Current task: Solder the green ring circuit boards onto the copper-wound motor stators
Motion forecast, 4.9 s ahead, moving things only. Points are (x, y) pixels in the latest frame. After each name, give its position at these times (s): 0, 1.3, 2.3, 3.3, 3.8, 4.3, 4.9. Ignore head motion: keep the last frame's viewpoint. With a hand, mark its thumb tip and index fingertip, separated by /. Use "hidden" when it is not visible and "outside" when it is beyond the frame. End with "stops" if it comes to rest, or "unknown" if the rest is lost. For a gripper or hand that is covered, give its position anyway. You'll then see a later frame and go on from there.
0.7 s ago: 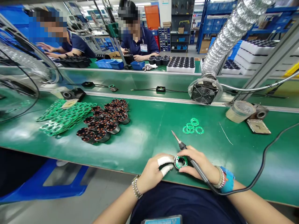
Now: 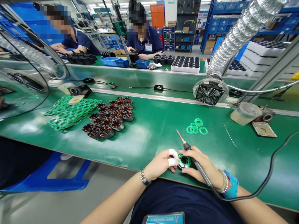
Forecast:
soldering iron: (197, 163) (218, 177) (202, 163) (198, 167) stops
left hand: (179, 163)/(178, 163) (179, 159)/(177, 163) (179, 158)/(177, 161) (177, 170)/(178, 166) (184, 167)/(180, 167) (182, 162)/(179, 164) (182, 163)/(179, 166)
right hand: (183, 169)/(181, 155) (202, 172)/(196, 163) (190, 168)/(186, 153) (185, 169)/(186, 157) (184, 169)/(185, 156) (184, 169)/(185, 157) (191, 165)/(186, 163)

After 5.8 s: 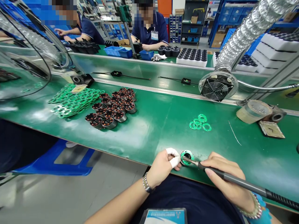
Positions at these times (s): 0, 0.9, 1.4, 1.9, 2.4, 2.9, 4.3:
soldering iron: (227, 177) (202, 164) (200, 164) (207, 168) (226, 180) (225, 173) (208, 160)
left hand: (183, 158)/(180, 160) (179, 167)/(179, 168) (186, 162)/(183, 163) (184, 161)/(181, 163) (183, 160)/(180, 163) (183, 160)/(180, 162) (185, 164)/(185, 152)
right hand: (206, 168)/(200, 166) (190, 164)/(188, 153) (191, 159)/(186, 155) (196, 163)/(192, 160) (209, 173)/(201, 170) (210, 168)/(204, 163) (195, 162)/(195, 147)

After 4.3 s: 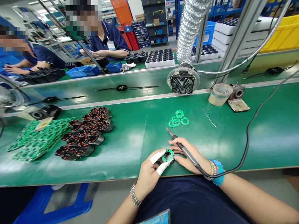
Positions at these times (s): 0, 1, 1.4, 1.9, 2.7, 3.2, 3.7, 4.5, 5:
soldering iron: (186, 152) (184, 157) (182, 158) stops
left hand: (168, 163)/(167, 151) (167, 164)/(167, 151) (157, 167)/(161, 160) (159, 165)/(163, 164) (158, 166)/(161, 164) (162, 162)/(160, 164) (162, 157)/(161, 159) (157, 164)/(160, 159) (160, 159)/(162, 162)
right hand: (176, 158)/(172, 144) (172, 162)/(170, 149) (170, 162)/(168, 151) (170, 162)/(167, 152) (170, 163)/(167, 152) (171, 163)/(167, 153) (172, 161)/(167, 151) (170, 162)/(165, 153) (169, 162)/(165, 153)

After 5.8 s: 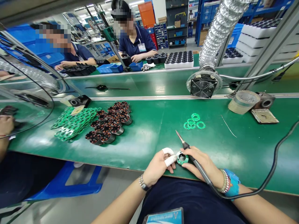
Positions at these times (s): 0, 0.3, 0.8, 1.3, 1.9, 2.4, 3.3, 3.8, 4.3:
soldering iron: (196, 163) (196, 163) (202, 161) (199, 163) (197, 162) (197, 163) (218, 148) (211, 133) (212, 131)
copper-wound motor stator: (182, 159) (183, 159) (184, 164) (184, 162) (184, 160) (184, 159) (185, 159) (168, 75) (143, 93)
green ring circuit board: (183, 158) (183, 158) (184, 162) (184, 161) (184, 159) (184, 158) (186, 158) (169, 74) (142, 90)
left hand: (178, 156)/(175, 159) (180, 156)/(175, 159) (177, 158)/(177, 164) (175, 163)/(178, 160) (177, 161)/(177, 159) (180, 157)/(177, 160) (186, 172)/(185, 151) (171, 95)/(167, 92) (167, 104)/(162, 93)
right hand: (185, 164)/(182, 155) (185, 164)/(182, 155) (188, 164)/(185, 150) (188, 165)/(184, 155) (186, 165)/(183, 155) (187, 164)/(184, 156) (208, 142)/(205, 136) (205, 131)/(201, 124) (203, 132)/(203, 123)

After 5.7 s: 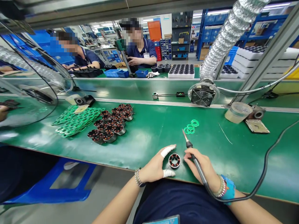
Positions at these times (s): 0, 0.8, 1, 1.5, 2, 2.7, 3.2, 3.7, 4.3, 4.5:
soldering iron: (196, 162) (199, 168) (202, 163) (219, 166) (224, 164) (222, 165) (224, 165) (230, 159) (245, 143) (218, 161)
copper-wound motor stator: (175, 161) (173, 161) (174, 164) (174, 162) (175, 161) (175, 161) (175, 161) (176, 160) (177, 158) (181, 158)
green ring circuit board: (188, 158) (189, 162) (190, 158) (193, 158) (193, 158) (193, 158) (193, 158) (193, 158) (195, 157) (200, 156)
left hand: (175, 172)/(177, 148) (179, 173)/(176, 155) (180, 175)/(175, 158) (181, 170)/(180, 156) (181, 168)/(180, 155) (182, 168)/(181, 155) (181, 167)/(181, 155) (181, 167)/(181, 155) (181, 165)/(181, 154) (186, 165)/(182, 153)
right hand: (187, 158)/(184, 153) (191, 167)/(187, 159) (192, 162)/(190, 154) (207, 161)/(203, 158) (210, 162)/(205, 160) (209, 163)/(204, 161) (210, 163)/(204, 160) (217, 156)/(214, 153) (231, 136)/(227, 131) (209, 158)/(204, 151)

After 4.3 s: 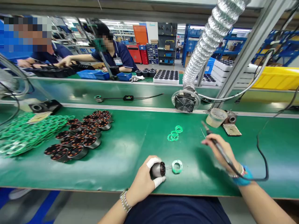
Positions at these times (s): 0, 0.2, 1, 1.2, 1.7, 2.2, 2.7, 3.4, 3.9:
soldering iron: (220, 148) (197, 169) (185, 167) (185, 165) (181, 164) (170, 170) (170, 168) (178, 165) (177, 165)
copper-wound motor stator: (158, 170) (163, 169) (160, 173) (159, 173) (159, 173) (158, 173) (158, 174) (160, 175) (160, 176)
green ring circuit board: (177, 166) (181, 165) (169, 170) (169, 167) (165, 172) (160, 170) (160, 173) stops
left hand: (163, 177)/(162, 165) (168, 177)/(164, 163) (165, 184)/(159, 167) (165, 184)/(158, 168) (164, 183)/(158, 168) (163, 181)/(159, 168) (160, 180)/(157, 170) (157, 182)/(160, 175) (156, 182)/(160, 175)
right hand: (209, 143)/(205, 138) (190, 167)/(184, 160) (170, 179)/(170, 162) (170, 176)/(172, 158) (170, 180)/(169, 163) (158, 178)/(158, 165) (157, 185)/(155, 168) (167, 170)/(165, 157) (167, 169)/(164, 156)

